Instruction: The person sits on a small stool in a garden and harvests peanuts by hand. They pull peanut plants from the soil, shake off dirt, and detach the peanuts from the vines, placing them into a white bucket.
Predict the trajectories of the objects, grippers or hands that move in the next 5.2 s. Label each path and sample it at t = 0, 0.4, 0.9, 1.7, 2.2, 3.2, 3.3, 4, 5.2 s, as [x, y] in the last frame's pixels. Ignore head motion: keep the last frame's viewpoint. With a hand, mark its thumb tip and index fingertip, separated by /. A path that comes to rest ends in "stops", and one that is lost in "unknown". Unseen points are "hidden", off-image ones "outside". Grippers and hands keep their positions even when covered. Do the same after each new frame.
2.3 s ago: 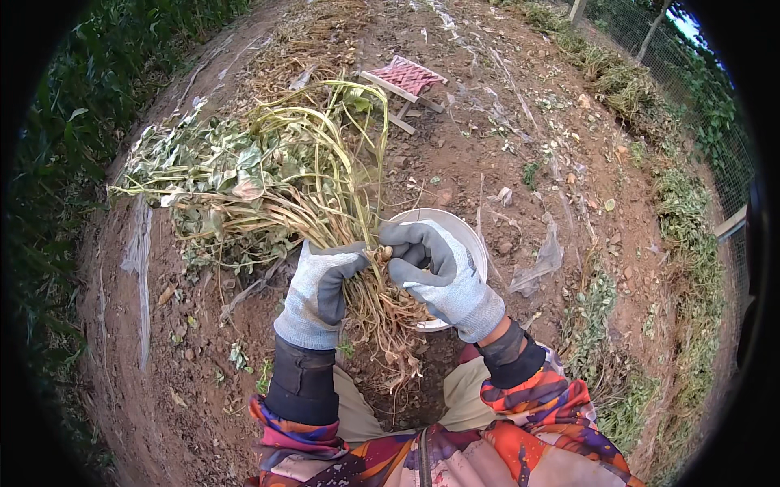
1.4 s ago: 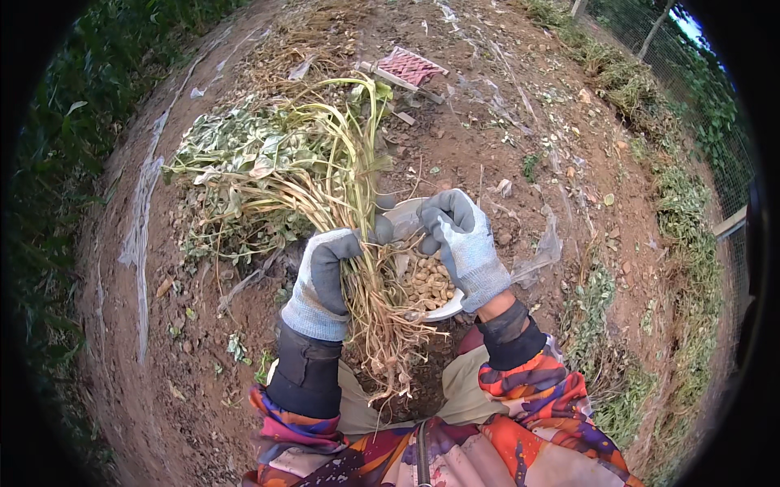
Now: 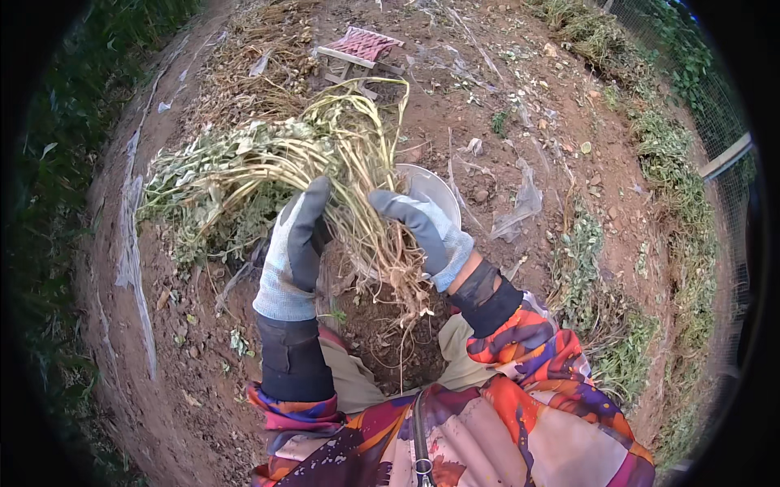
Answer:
large leafy peanut plant bunch: [311, 170] [589, 94] [645, 287] [588, 196] stops
white plastic bucket: [424, 205] [424, 205] [424, 205] [424, 205] [389, 152] [367, 112] [366, 109] [375, 101] [374, 101]
wooden stool with dark striped seat: hidden hidden hidden hidden [415, 396] [398, 334] [397, 329] [387, 274] [387, 274]
left hand: [306, 201]/[316, 210] [257, 202]/[281, 181] [239, 213]/[257, 188] [270, 267]/[273, 267] [338, 366]/[338, 366] [324, 354]/[325, 354] [323, 350]/[324, 351] [292, 270]/[294, 268] [278, 145]/[276, 134]
right hand: [381, 209]/[363, 202] [617, 181]/[605, 166] [629, 329]/[624, 320] [463, 251]/[457, 258] [443, 184]/[439, 188] [423, 119]/[422, 123] [421, 120]/[420, 124] [417, 129]/[419, 130] [379, 115]/[378, 116]

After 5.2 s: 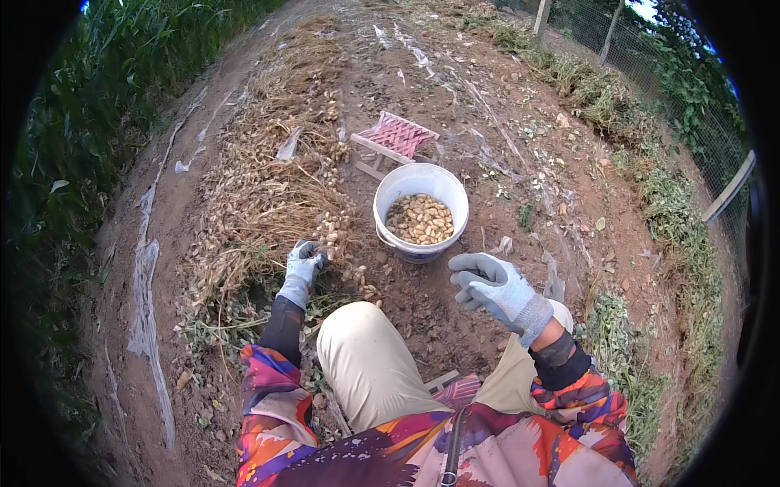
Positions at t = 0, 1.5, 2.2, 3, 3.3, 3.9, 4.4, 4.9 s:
peanut plant with long leafy shoot: [286, 282] [350, 233] [368, 230] [341, 211] [329, 214] [322, 214] [387, 221] [386, 212]
left hand: [323, 256]/[321, 245] [378, 215]/[375, 218] [395, 214]/[395, 214] [343, 175]/[353, 183] [319, 174]/[336, 181] [331, 184]/[333, 185] [401, 234]/[400, 212] [394, 216]/[392, 205]
right hand: [464, 278]/[455, 269] [419, 197]/[420, 186] [412, 206]/[405, 206] [441, 175]/[440, 169] [361, 273]/[363, 246] [368, 271]/[379, 271] [424, 204]/[417, 207] [427, 178]/[418, 175]

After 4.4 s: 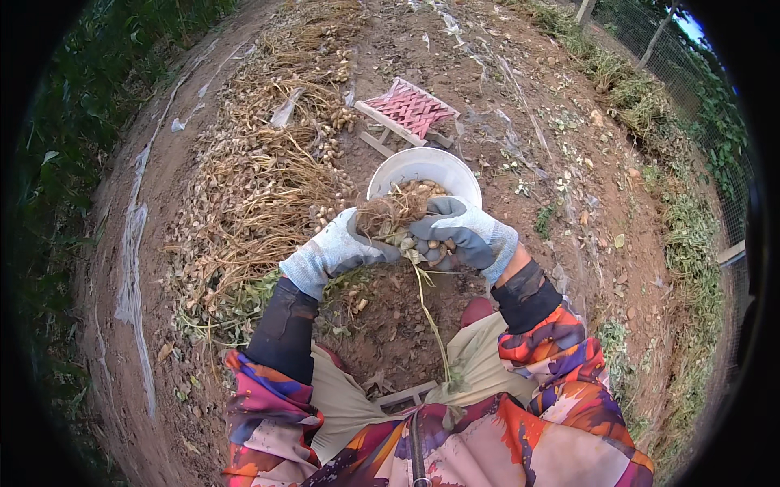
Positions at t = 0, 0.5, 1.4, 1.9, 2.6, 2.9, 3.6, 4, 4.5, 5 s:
peanut plant with long leafy shoot: [372, 237] [372, 221] [348, 229] [348, 229] [347, 228] [348, 225] [357, 220] [361, 199] [234, 258] [245, 325]
left hand: [389, 254]/[394, 219] [386, 223]/[387, 206] [354, 232]/[352, 220] [360, 217]/[364, 228] [355, 210]/[362, 210] [362, 224]/[355, 202] [372, 199]/[367, 180] [351, 167]/[359, 168] [147, 251]/[145, 216] [174, 335]/[160, 314]
right hand: [423, 225]/[413, 222] [433, 186]/[422, 177] [440, 186]/[439, 176] [409, 192]/[386, 163] [364, 224]/[359, 203] [382, 221]/[391, 207] [407, 206]/[403, 203] [450, 199]/[445, 188] [423, 208]/[420, 187] [372, 235]/[362, 222]

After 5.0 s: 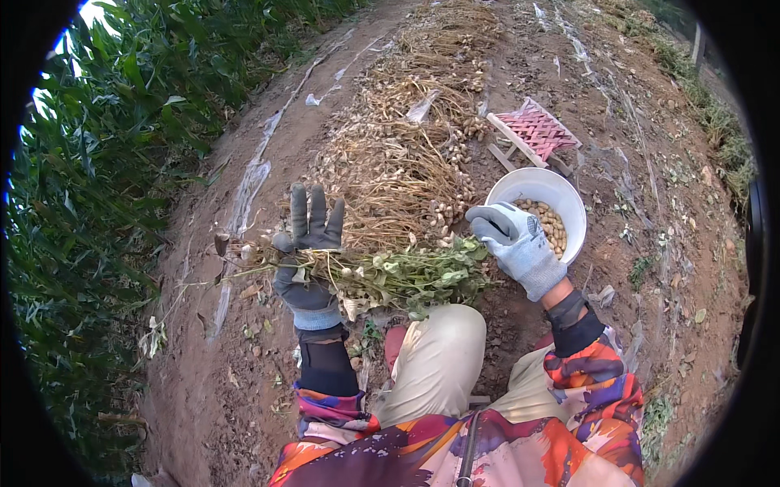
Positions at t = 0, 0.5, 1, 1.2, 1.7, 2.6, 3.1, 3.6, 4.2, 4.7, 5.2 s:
peanut plant with long leafy shoot: [353, 270] [200, 363] hidden hidden hidden hidden hidden hidden hidden hidden hidden
slender peanut plant: [373, 285] [373, 285] [373, 285] [373, 285] [373, 285] [391, 271] [400, 202] [441, 220] [437, 248] [429, 245] [431, 237]
left hand: [286, 261]/[281, 240] [219, 305]/[216, 296] [338, 466]/[326, 465] [361, 348]/[358, 343] [416, 309]/[418, 275] [396, 278]/[398, 268] [403, 218]/[400, 207] [430, 242]/[432, 225] [477, 241]/[484, 191] [457, 261]/[457, 240] [460, 241]/[461, 226]
right hand: [482, 231]/[476, 218] [489, 243]/[493, 234] [527, 234]/[527, 223] [515, 228]/[517, 215] [538, 236]/[541, 217] [536, 239]/[538, 216] [517, 230]/[523, 223] [516, 256]/[508, 185] [497, 255]/[484, 235] [475, 257]/[463, 230] [465, 251]/[456, 203]

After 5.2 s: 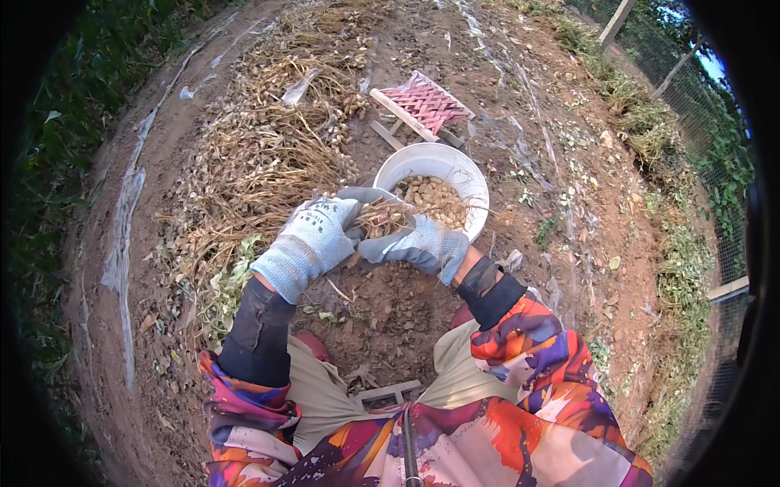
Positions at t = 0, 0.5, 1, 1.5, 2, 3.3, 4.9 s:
slender peanut plant: [319, 241] [330, 243] [338, 241] [324, 215] [327, 212] [298, 208] [110, 376]
left hand: [352, 237]/[351, 220] [371, 243]/[364, 228] [381, 233]/[379, 229] [362, 211]/[351, 202] [357, 212]/[362, 198] [329, 175]/[318, 163] unknown
right hand: [363, 253]/[343, 197] [387, 248]/[364, 228] [409, 221]/[410, 198] [436, 182]/[444, 153] [423, 173]/[414, 169] [379, 302]/[361, 289] [383, 251]/[387, 244]

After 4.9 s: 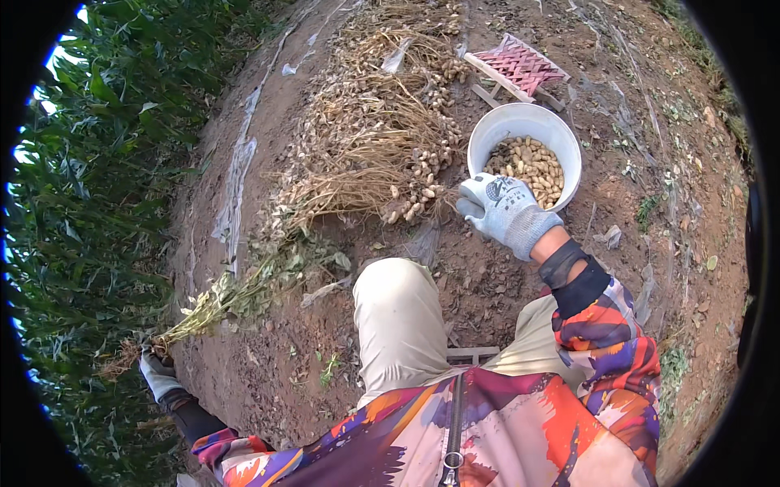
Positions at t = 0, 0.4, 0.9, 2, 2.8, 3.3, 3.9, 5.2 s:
slender peanut plant: [207, 310] [194, 387] [230, 395] [249, 433] [228, 425] [173, 444] [513, 99] hidden
thin dry vine stem: hidden hidden [277, 271] [277, 271] [294, 298] [260, 362] hidden hidden
left hand: [143, 336]/[152, 336] [123, 404]/[120, 396] [183, 469]/[173, 471] outside outside [176, 415]/[162, 410] [575, 177]/[606, 125] [477, 189]/[480, 186]
right hand: [465, 204]/[471, 198] [473, 211]/[473, 203] [474, 221]/[474, 214] [468, 221]/[465, 215] [320, 270]/[325, 268] [242, 308]/[258, 307] [654, 199]/[648, 181] [534, 160]/[536, 152]

